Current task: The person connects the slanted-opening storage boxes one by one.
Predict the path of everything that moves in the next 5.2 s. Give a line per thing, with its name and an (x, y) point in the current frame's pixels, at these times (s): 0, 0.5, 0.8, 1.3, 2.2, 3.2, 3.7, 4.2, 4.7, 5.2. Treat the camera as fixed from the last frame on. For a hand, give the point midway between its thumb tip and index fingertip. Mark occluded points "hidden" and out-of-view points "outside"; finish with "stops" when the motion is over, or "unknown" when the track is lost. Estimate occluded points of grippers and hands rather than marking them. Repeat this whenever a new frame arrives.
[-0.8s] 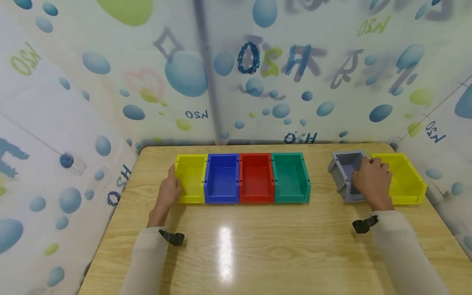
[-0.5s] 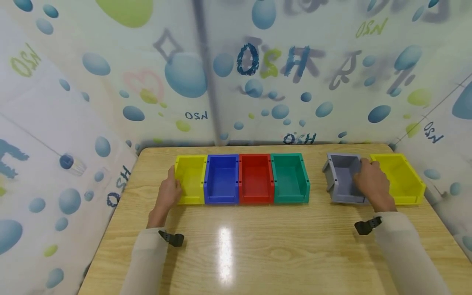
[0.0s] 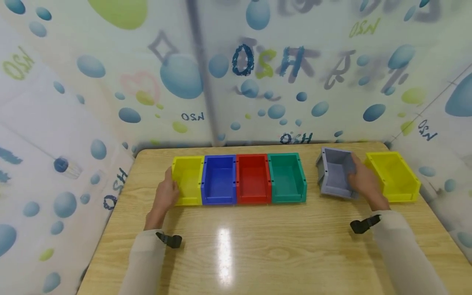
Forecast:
gray storage box: (336, 173) (326, 169) (324, 169) (323, 169) (322, 170) (321, 171) (318, 170) (319, 170) (317, 175) (317, 174)
right hand: (349, 162) (336, 156) (333, 157) (333, 156) (332, 157) (328, 156) (310, 152) (302, 156) (301, 161) (300, 162)

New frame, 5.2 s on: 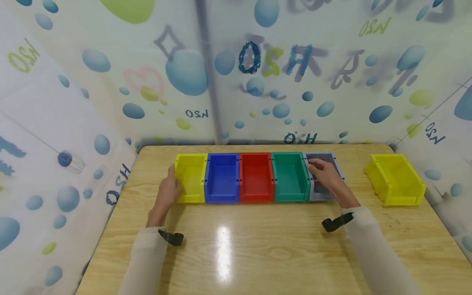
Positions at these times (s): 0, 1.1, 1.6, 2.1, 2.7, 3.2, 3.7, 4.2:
yellow storage box: (395, 179) (395, 179) (393, 180) (386, 182) (367, 175) (354, 171) (352, 170) (350, 170)
left hand: (171, 170) (171, 171) (171, 170) (170, 170) (159, 170) stops
right hand: (304, 162) (327, 156) (405, 165) (402, 174) (380, 160) (364, 155) (361, 154) (358, 154)

